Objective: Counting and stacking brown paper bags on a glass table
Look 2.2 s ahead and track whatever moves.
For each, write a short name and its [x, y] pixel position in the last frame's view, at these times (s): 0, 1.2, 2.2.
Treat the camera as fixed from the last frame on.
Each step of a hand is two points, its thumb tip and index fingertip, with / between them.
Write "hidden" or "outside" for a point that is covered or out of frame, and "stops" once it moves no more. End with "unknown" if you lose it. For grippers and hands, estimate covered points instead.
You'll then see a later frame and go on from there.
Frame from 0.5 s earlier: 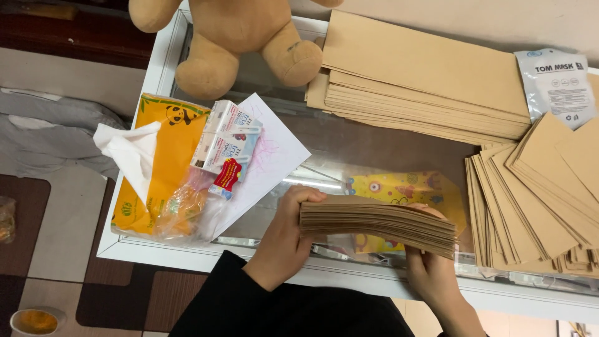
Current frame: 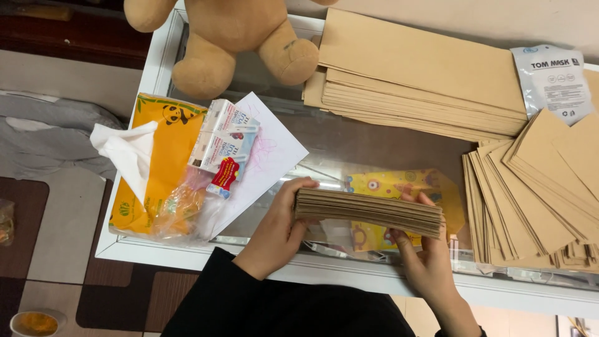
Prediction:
stack of small brown paper bags: [369, 211] [346, 206] [331, 194]
left hand: [300, 221]/[315, 186] [297, 220]/[296, 197] [320, 221]/[319, 217]
right hand: [397, 232]/[413, 200] [392, 228]/[390, 208] [412, 227]/[417, 212]

